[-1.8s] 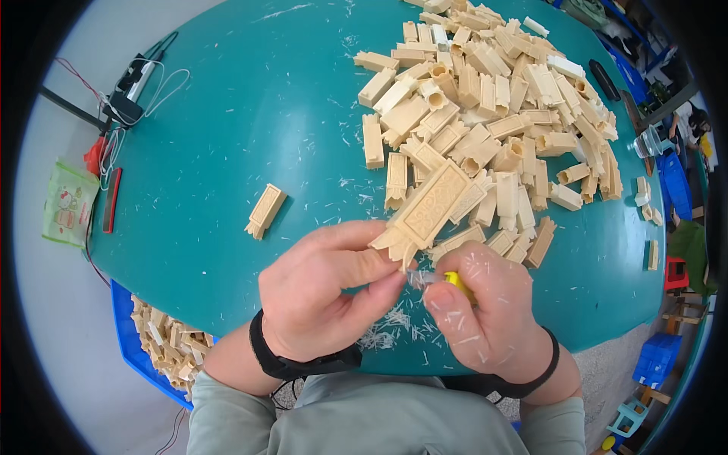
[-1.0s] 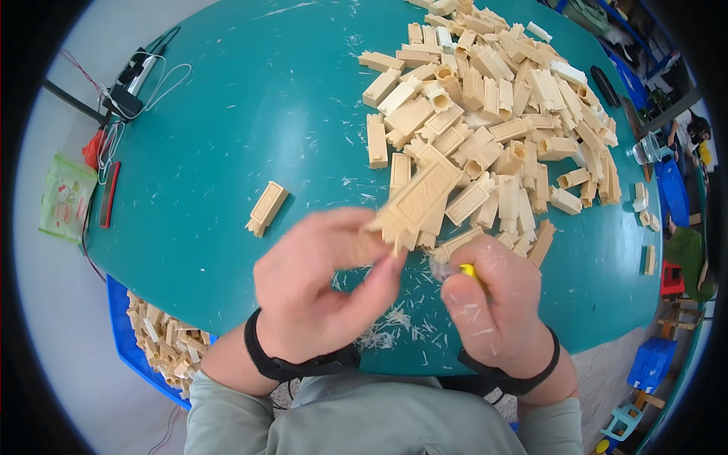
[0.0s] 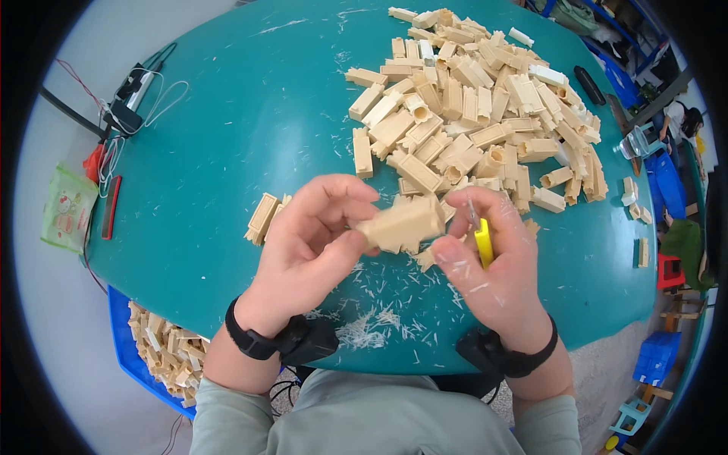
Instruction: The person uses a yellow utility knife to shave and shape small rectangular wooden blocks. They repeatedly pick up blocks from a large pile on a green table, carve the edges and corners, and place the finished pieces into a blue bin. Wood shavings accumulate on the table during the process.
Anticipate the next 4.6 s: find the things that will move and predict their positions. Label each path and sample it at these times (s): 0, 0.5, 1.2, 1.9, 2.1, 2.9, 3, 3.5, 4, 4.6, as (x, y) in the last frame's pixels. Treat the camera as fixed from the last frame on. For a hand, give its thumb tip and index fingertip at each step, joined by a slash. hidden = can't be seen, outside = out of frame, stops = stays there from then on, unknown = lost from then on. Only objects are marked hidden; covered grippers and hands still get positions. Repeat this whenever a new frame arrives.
yellow utility knife: (482, 237) (462, 261) (441, 271) (438, 274) (438, 273) (446, 259) (446, 261) (442, 277) (452, 265) (430, 256)
beige rectangular block: (400, 225) (380, 247) (362, 255) (363, 265) (367, 269) (364, 255) (356, 261) (374, 260) (378, 271) (373, 252)
left hand: (359, 236)/(371, 196) (394, 285)/(390, 215) (387, 269)/(360, 229) (390, 282)/(355, 242) (390, 285)/(360, 247) (398, 287)/(385, 206) (389, 294)/(381, 213) (390, 290)/(383, 233) (387, 306)/(386, 252) (388, 279)/(371, 230)
right hand: (436, 244)/(454, 205) (423, 281)/(431, 235) (409, 288)/(431, 278) (403, 291)/(433, 280) (404, 289)/(434, 279) (417, 273)/(437, 269) (413, 280)/(435, 270) (407, 302)/(438, 278) (417, 280)/(451, 266) (424, 270)/(443, 275)

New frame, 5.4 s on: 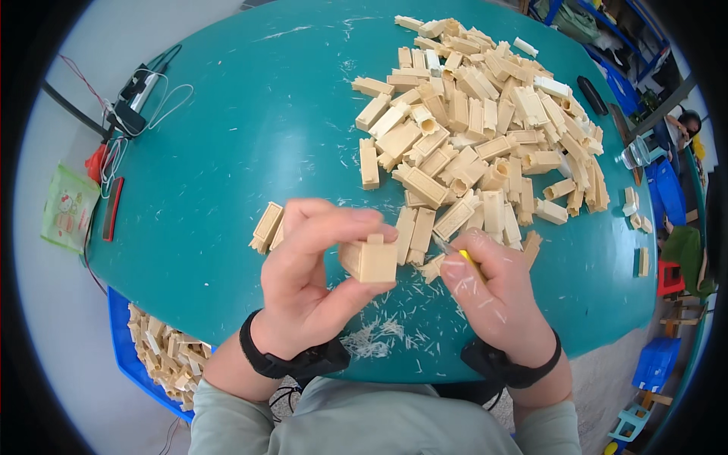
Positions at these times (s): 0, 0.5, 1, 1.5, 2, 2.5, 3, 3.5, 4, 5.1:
yellow utility knife: (463, 256) (484, 271) (478, 272) (442, 285) (440, 284) (462, 265) (464, 232) (458, 231) (467, 263) (477, 280)
beige rectangular block: (370, 258) (422, 274) (398, 238) (418, 233) (410, 229) (387, 239) hidden hidden hidden (313, 227)
beige rectangular block: (369, 164) (369, 164) (369, 164) (369, 164) (369, 164) (369, 164) (369, 164) (364, 215) (389, 267) (402, 239)
left hand: (384, 273)/(367, 242) (405, 291)/(405, 217) (390, 270)/(371, 232) (394, 276)/(386, 267) (380, 272)/(381, 266) (372, 250)/(361, 240) (370, 216)/(378, 185) (366, 225)/(366, 190) (393, 274)/(387, 218) (380, 274)/(381, 260)
right hand: (434, 268)/(450, 272) (435, 279)/(450, 260) (440, 291)/(456, 277) (410, 299)/(435, 290) (406, 299)/(435, 286) (438, 277)/(449, 276) (463, 248)/(463, 256) (456, 242)/(456, 254) (433, 275)/(445, 260) (440, 298)/(457, 270)

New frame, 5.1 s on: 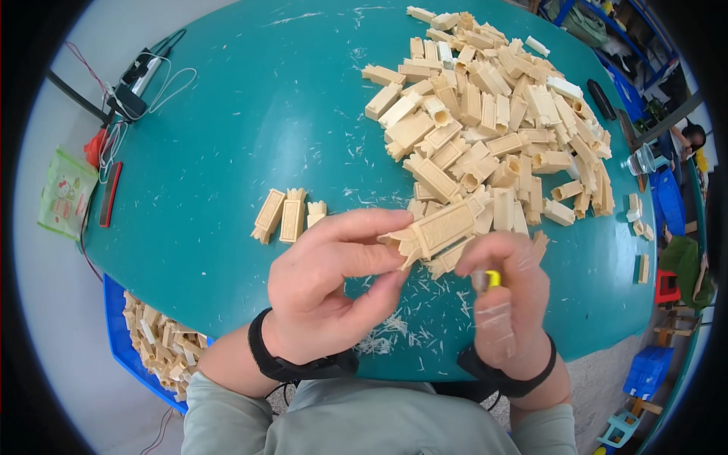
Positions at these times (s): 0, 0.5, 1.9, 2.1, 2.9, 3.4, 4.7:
yellow utility knife: (490, 279) (452, 286) (510, 256) (512, 256) (481, 274) (455, 275) (460, 234)
beige rectangular block: (435, 233) (440, 227) (450, 254) (452, 251) (412, 263) (384, 252) (426, 285)
left hand: (390, 268)/(392, 254) (406, 283)/(397, 271) (407, 285)/(405, 269) (401, 284)/(405, 253) (423, 291)/(427, 234) (402, 274)/(386, 224) (422, 311)/(426, 261)
right hand: (452, 296)/(470, 267) (420, 300)/(442, 287) (469, 251)/(470, 242) (469, 253)/(473, 241) (432, 279)/(446, 247) (432, 287)/(446, 284) (458, 247)/(468, 260)

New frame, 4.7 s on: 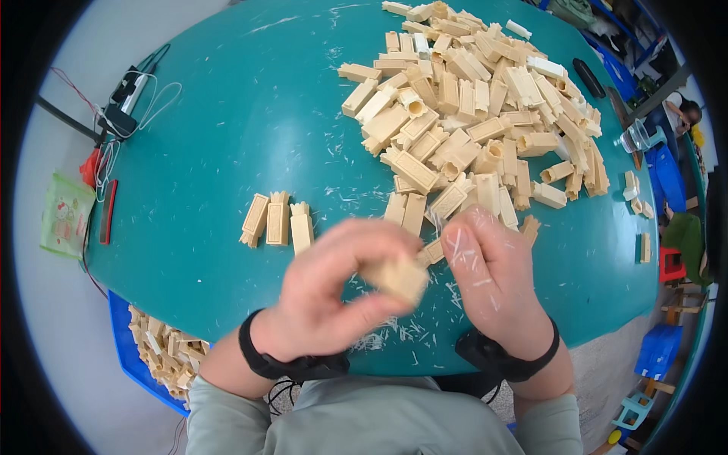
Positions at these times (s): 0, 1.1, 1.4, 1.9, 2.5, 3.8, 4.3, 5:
yellow utility knife: (439, 224) (448, 261) (442, 236) (441, 255) (442, 204) (483, 239) (468, 257) (474, 261)
beige rectangular block: (396, 278) (370, 268) (373, 256) (372, 254) (363, 237) (253, 204) stops
beige rectangular block: (395, 209) (395, 209) (395, 209) (395, 209) (395, 209) (396, 222) (405, 262) (412, 234)
left hand: (402, 304)/(402, 254) (389, 300)/(380, 249) (393, 305)/(400, 230) (379, 265)/(371, 238) (376, 246)/(362, 207) (367, 237)/(364, 187) (397, 279)/(398, 201) (382, 261)/(377, 223)
right hand: (436, 238)/(451, 251) (417, 273)/(445, 264) (441, 249)/(454, 257) (416, 265)/(439, 272) (452, 216)/(464, 239) (435, 244)/(445, 210) (418, 275)/(428, 231) (417, 266)/(443, 227)

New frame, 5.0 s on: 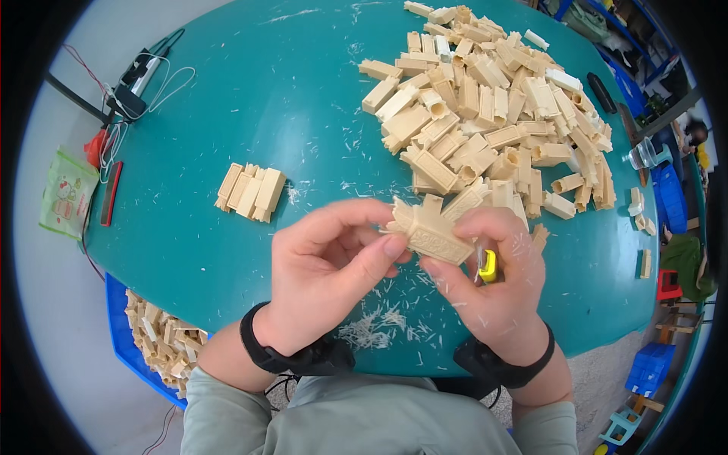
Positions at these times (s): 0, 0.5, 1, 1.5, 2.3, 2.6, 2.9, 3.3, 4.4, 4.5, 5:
yellow utility knife: (488, 264) (492, 256) (453, 276) (449, 274) (480, 260) (516, 242) (495, 265) (460, 266) (472, 241) (458, 227) (462, 275)
beige rectangular block: (430, 234) (435, 233) (423, 218) (421, 216) (427, 223) (435, 239) (424, 241) (383, 247) (421, 326) (417, 312) (389, 269)
left hand: (399, 259)/(396, 221) (399, 263)/(401, 233) (389, 266)/(392, 251) (380, 266)/(387, 256) (393, 269)/(393, 253) (403, 274)/(397, 255) (407, 263)/(418, 212) (402, 271)/(396, 216) (425, 327)/(421, 294) (424, 324)/(418, 284) (407, 298)/(392, 246)
right hand: (432, 266)/(460, 228) (436, 268)/(464, 213) (419, 291)/(438, 277) (412, 287)/(440, 274) (438, 273)/(455, 257) (473, 233)/(474, 211) (442, 261)/(456, 224) (430, 285)/(444, 266) (440, 249)/(454, 254) (450, 241)/(456, 251) (428, 293)/(457, 283)

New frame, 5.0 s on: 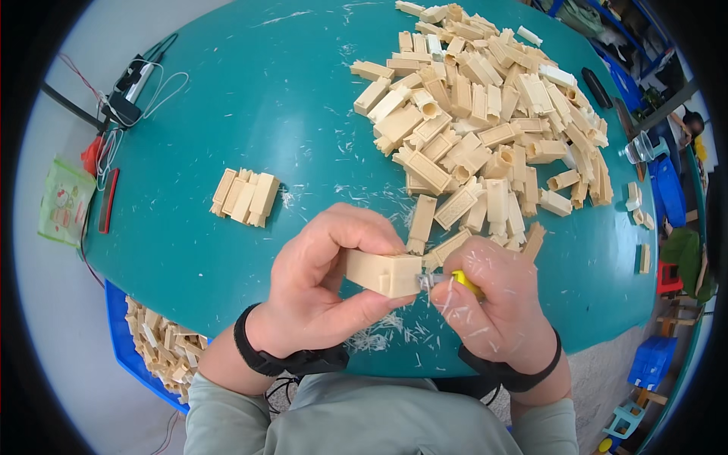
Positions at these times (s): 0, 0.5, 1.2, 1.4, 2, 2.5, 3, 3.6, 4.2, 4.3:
yellow utility knife: (458, 278) (458, 222) (464, 276) (457, 278) (459, 245) (458, 262) (468, 207) (479, 199) (485, 267) (486, 268)
beige rectangular block: (383, 273) (418, 340) (394, 266) (392, 267) (398, 259) (392, 258) (379, 225) (301, 208) stops
beige rectangular block: (421, 223) (421, 223) (421, 223) (421, 223) (421, 223) (421, 223) (421, 223) (406, 223) (421, 261) (420, 265)
left hand: (402, 301)/(386, 249) (417, 341)/(424, 302) (410, 302)/(401, 230) (403, 298)/(390, 234) (410, 301)/(410, 239) (394, 263)/(391, 243) (369, 237)/(374, 211) (406, 254)/(417, 221) (408, 292)/(426, 228) (407, 292)/(426, 233)
right hand: (424, 296)/(453, 286) (445, 241)/(462, 244) (432, 297)/(453, 283) (425, 301)/(451, 283) (455, 260)/(465, 264) (428, 270)/(451, 272) (468, 218)/(474, 237) (484, 211)/(481, 225) (435, 278)/(447, 240) (434, 281)/(445, 241)

